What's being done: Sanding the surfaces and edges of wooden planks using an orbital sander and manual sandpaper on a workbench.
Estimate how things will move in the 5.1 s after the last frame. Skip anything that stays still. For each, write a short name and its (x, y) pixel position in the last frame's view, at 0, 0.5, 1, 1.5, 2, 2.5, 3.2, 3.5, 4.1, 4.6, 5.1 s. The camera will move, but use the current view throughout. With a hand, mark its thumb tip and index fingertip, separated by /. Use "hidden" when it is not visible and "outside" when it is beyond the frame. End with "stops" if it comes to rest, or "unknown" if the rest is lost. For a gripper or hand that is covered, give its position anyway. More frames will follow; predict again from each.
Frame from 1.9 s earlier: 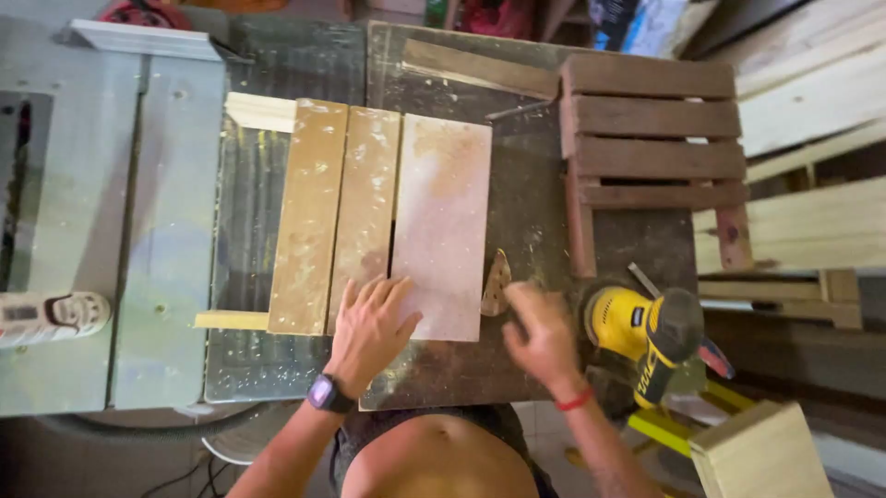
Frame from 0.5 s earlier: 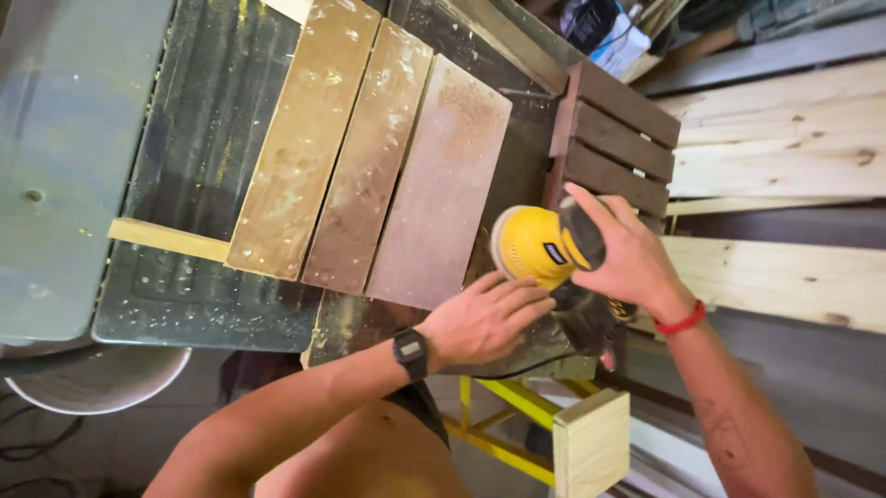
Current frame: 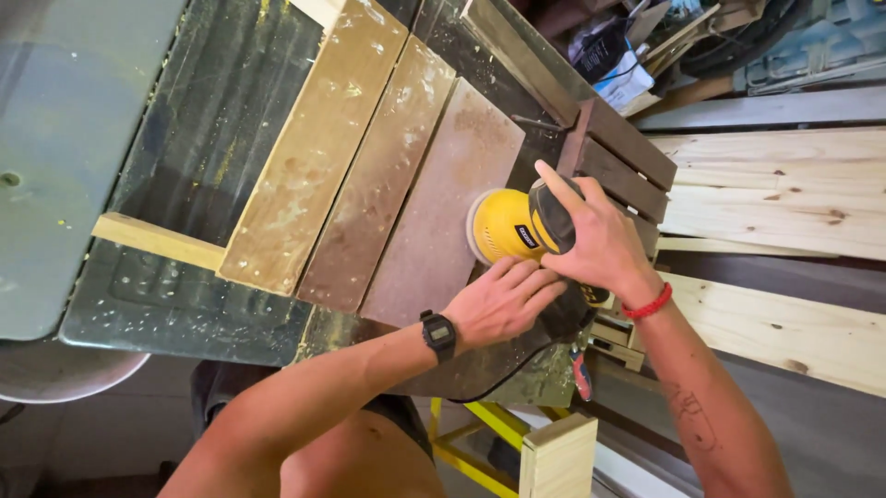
yellow and black orbital sander: (526, 230) (526, 213) (528, 202) (532, 194) (535, 182) (537, 167) (545, 188) (553, 172) (543, 153) (537, 141) (543, 144)
left hand: (535, 303)/(562, 281) (555, 230)/(600, 212) (563, 217)/(602, 198) (561, 203)/(606, 186) (555, 188)/(608, 172) (555, 168)/(611, 152) (573, 182)/(613, 164) (584, 174)/(620, 151) (574, 156)/(609, 133) (565, 144)/(600, 121) (565, 142)/(604, 120)
right hand: (549, 259)/(542, 169) (535, 234)/(542, 146) (543, 222)/(549, 136) (545, 211)/(555, 125) (547, 199)/(556, 110) (549, 184)/(562, 93) (559, 191)/(563, 113) (566, 180)/(568, 100) (558, 156)/(558, 81) (552, 147)/(553, 68) (554, 146)/(554, 64)

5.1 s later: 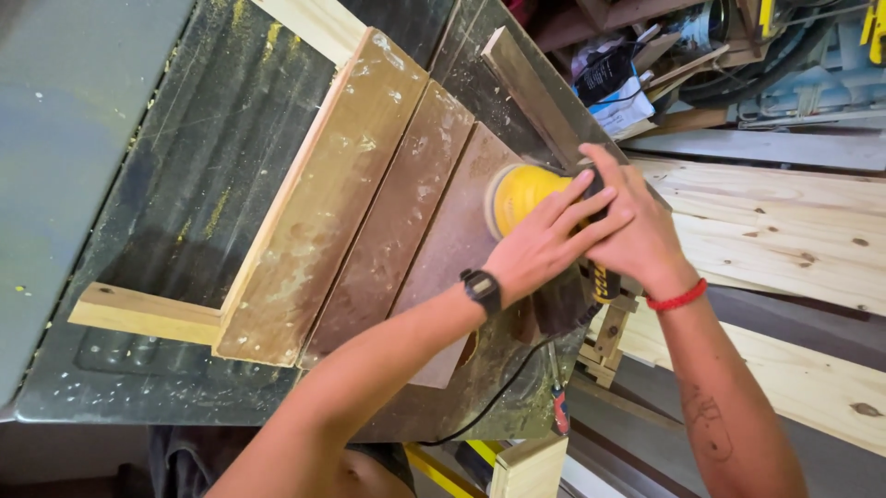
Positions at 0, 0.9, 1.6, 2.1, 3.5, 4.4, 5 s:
yellow and black orbital sander: (554, 208) (567, 197) (566, 187) stops
left hand: (583, 226)/(626, 212) (604, 216)/(641, 199) (606, 208)/(643, 189) (603, 212)/(641, 187) (597, 223)/(641, 183) (599, 237)/(641, 183) (600, 235)/(641, 176)
right hand: (572, 229)/(580, 144) (582, 220)/(599, 137) (584, 208)/(603, 127) (586, 207)/(602, 126) (583, 203)/(605, 124) (585, 205)/(609, 131) (589, 202)/(612, 127)

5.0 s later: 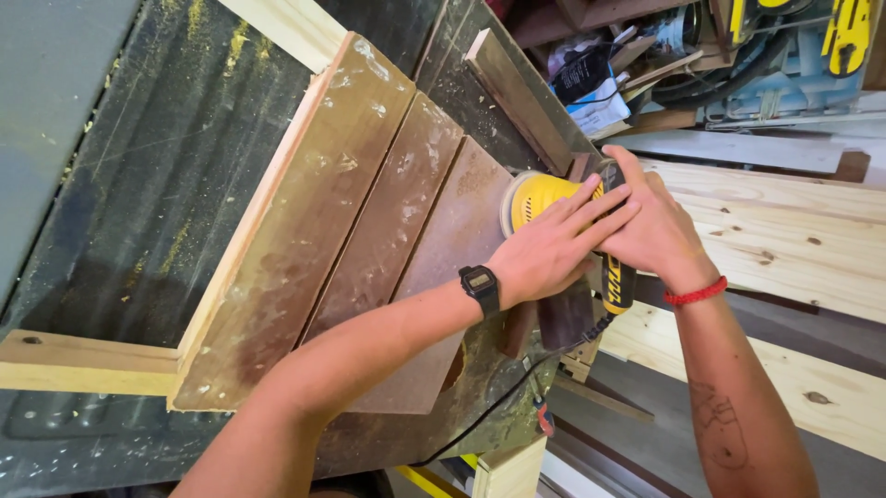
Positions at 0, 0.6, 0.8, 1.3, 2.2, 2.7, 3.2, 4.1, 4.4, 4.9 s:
yellow and black orbital sander: (563, 212) (560, 208) (559, 208) (562, 219) (550, 204) (548, 201) (545, 200) (529, 200) (525, 195) (526, 185)
left hand: (590, 258)/(635, 205) (591, 257)/(633, 201) (590, 258)/(631, 199) (590, 272)/(633, 214) (619, 267)/(624, 193) (619, 259)/(625, 189) (619, 256)/(621, 186) (601, 258)/(602, 200) (599, 253)/(599, 195) (597, 245)/(599, 182)
right hand: (583, 231)/(605, 151) (590, 222)/(606, 146) (590, 220)/(606, 145) (588, 236)/(606, 157) (578, 215)/(596, 134) (578, 214)/(595, 132) (572, 211)/(592, 130) (569, 218)/(564, 122) (572, 214)/(561, 114) (562, 207)/(561, 103)

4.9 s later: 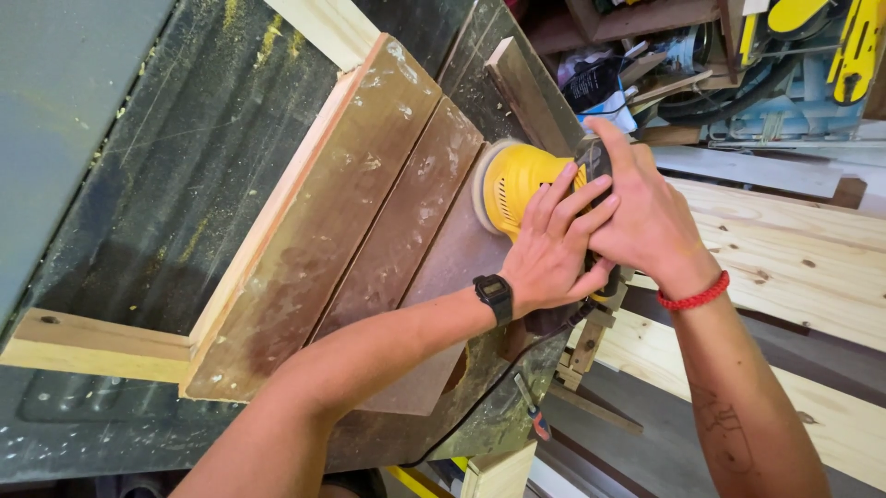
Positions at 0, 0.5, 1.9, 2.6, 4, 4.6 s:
yellow and black orbital sander: (547, 195) (544, 183) (530, 227) (540, 202) (553, 195) (544, 232)
left hand: (612, 257)/(620, 197) (613, 246)/(619, 181) (599, 309)/(608, 275) (609, 272)/(621, 220) (619, 254)/(627, 190) (617, 296)/(620, 245)
right hand: (582, 219)/(588, 118) (574, 198)/(593, 105) (570, 273)/(557, 181) (569, 231)/(586, 140) (583, 212)/(596, 123) (586, 257)/(573, 161)

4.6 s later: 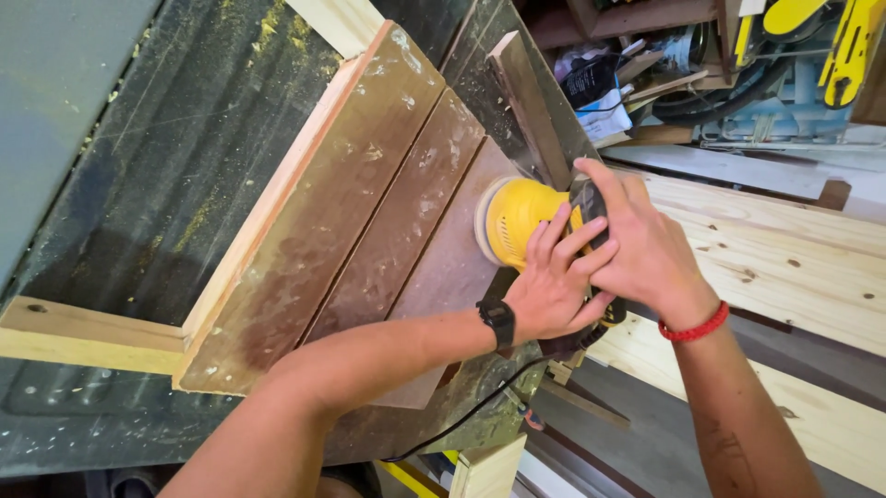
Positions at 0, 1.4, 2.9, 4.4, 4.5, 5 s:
yellow and black orbital sander: (544, 228) (531, 231) (540, 236) (548, 249) (536, 269) (531, 286)
left hand: (615, 293)/(620, 242) (609, 307)/(609, 265) (607, 313)/(615, 265) (601, 323)/(621, 272) (594, 348)/(609, 300) (591, 374)/(602, 325)
right hand: (587, 254)/(576, 157) (575, 271)/(564, 175) (583, 270)/(574, 175) (589, 278)/(582, 196) (578, 302)/(564, 217) (571, 328)/(556, 244)

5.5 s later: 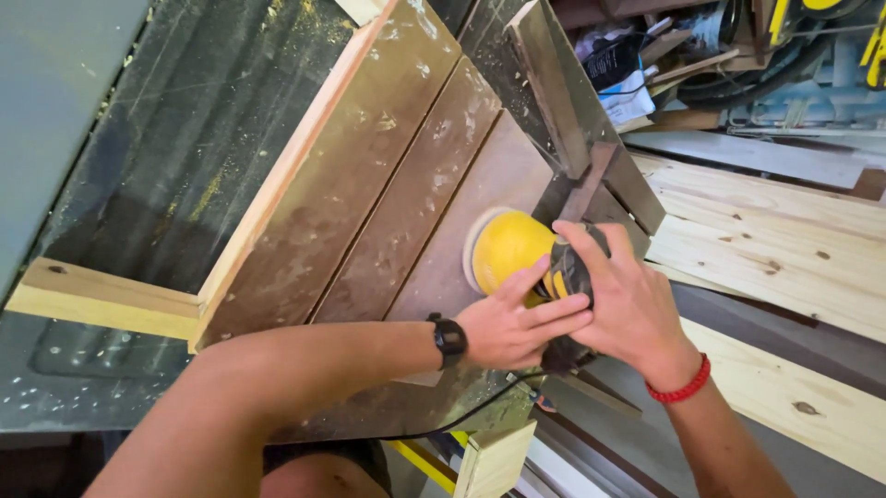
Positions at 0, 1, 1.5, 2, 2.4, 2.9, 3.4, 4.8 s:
yellow and black orbital sander: (534, 263) (545, 246) (552, 238) (544, 229) (526, 250) (533, 263) (548, 226) (522, 258)
left hand: (549, 339)/(595, 317) (544, 327)/(601, 293) (543, 323)/(602, 284) (519, 362)/(575, 356) (496, 407)/(478, 384) (492, 398)/(472, 382) (376, 309)/(387, 260) (376, 300)/(363, 232)
right hand: (572, 309)/(560, 227) (590, 290)/(581, 203) (594, 281)/(589, 196) (558, 261)/(590, 167) (534, 256)/(566, 198) (538, 279)/(574, 215) (562, 235)/(592, 169) (528, 257)/(557, 196)

